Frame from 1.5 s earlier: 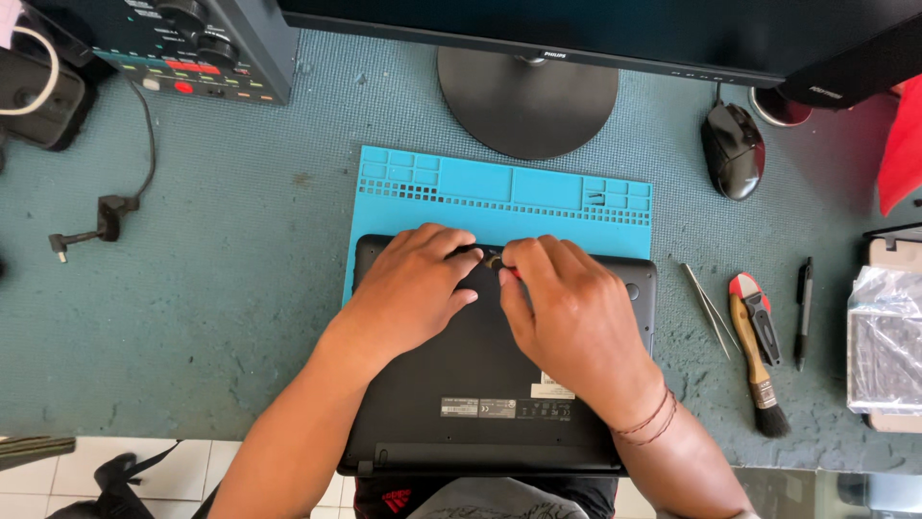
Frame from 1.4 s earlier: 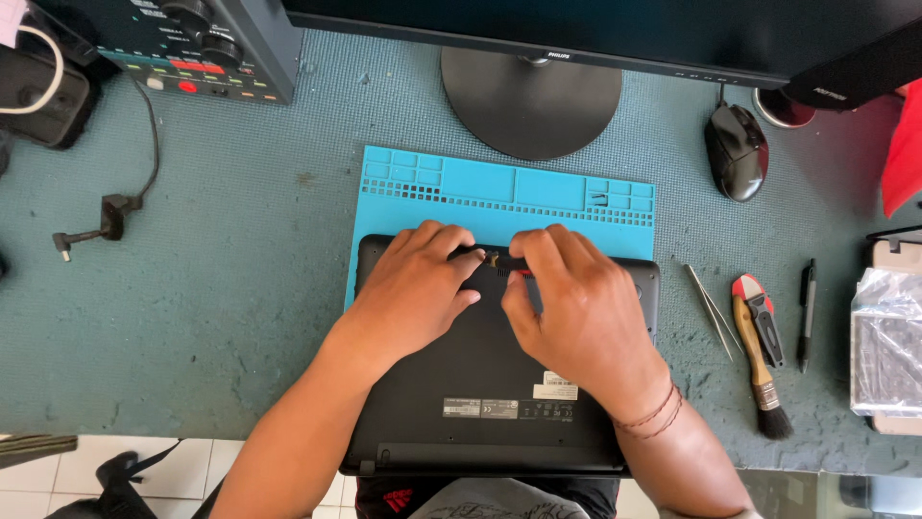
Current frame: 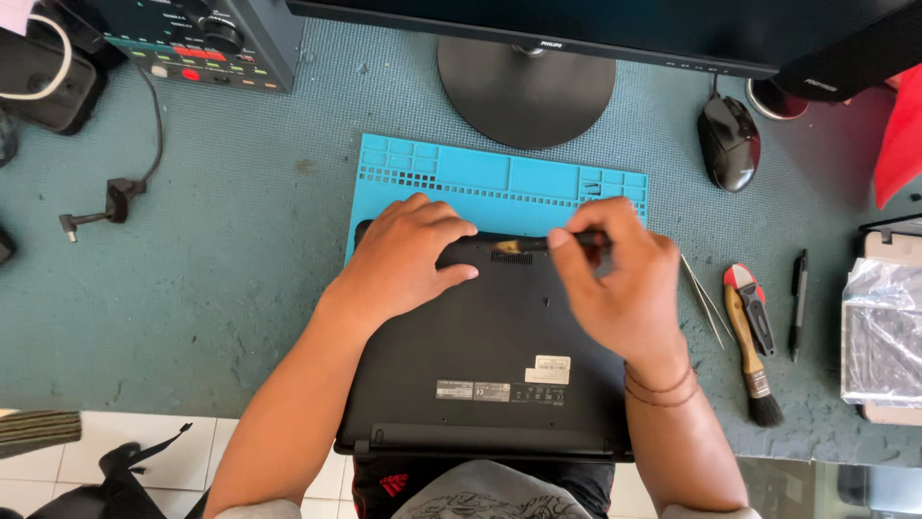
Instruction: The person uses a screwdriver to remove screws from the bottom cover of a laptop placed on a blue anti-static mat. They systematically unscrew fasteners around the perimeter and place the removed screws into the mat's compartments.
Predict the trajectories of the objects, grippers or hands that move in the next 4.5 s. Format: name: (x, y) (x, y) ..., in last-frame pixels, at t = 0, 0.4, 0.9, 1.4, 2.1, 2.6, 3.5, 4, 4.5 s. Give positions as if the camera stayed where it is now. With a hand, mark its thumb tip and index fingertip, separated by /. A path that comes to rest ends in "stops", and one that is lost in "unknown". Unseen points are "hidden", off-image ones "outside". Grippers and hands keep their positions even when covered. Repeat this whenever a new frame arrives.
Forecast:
black and red precision screwdriver: (545, 244) (574, 257) (571, 273) (603, 267) (604, 244) stops
left hand: (465, 274)/(468, 235) (499, 275)/(503, 269) (536, 297)/(532, 286) (568, 300)/(570, 287) (540, 283)/(553, 241) (542, 287)/(555, 248) (537, 307)/(535, 263) (553, 327)/(540, 268) (552, 329)/(541, 268)
right hand: (562, 232)/(580, 234) (598, 240)/(606, 246) (581, 254)/(585, 262) (617, 240)/(618, 252) (601, 238)/(617, 232) (589, 240)/(605, 238) (571, 247)/(592, 206) (595, 237)/(600, 203) (578, 243)/(599, 213)

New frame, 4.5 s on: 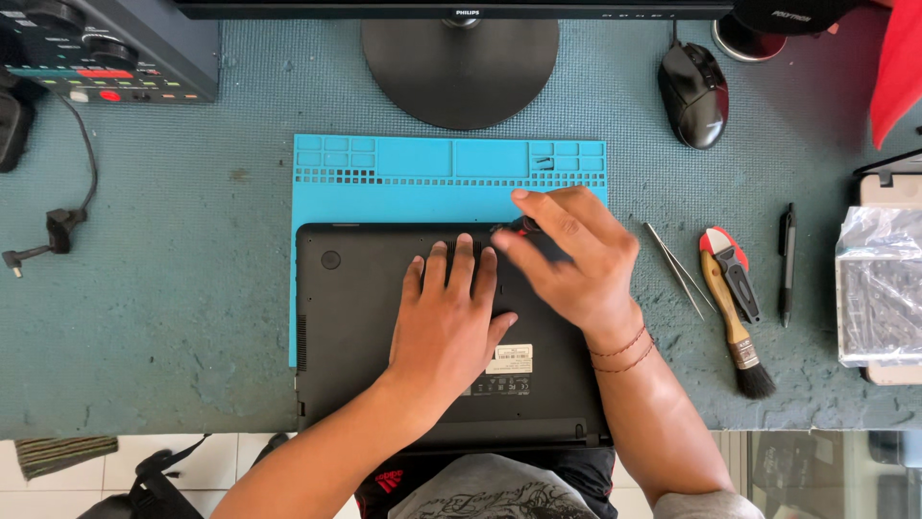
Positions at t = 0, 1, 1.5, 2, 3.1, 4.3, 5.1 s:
black and red precision screwdriver: (524, 225) (532, 219) (523, 230) (529, 226) (534, 223) (561, 213) (538, 231)
left hand: (510, 316)/(488, 254) (511, 318)/(487, 255) (511, 318)/(487, 255) (512, 318)/(487, 255) (512, 316)/(487, 255) (499, 280)/(480, 263) (502, 268)/(491, 262)
right hand: (507, 227)/(518, 193) (527, 219)/(531, 172) (508, 231)/(513, 192) (524, 231)/(521, 182) (522, 222)/(533, 174) (584, 187)/(608, 146) (539, 233)/(552, 175)

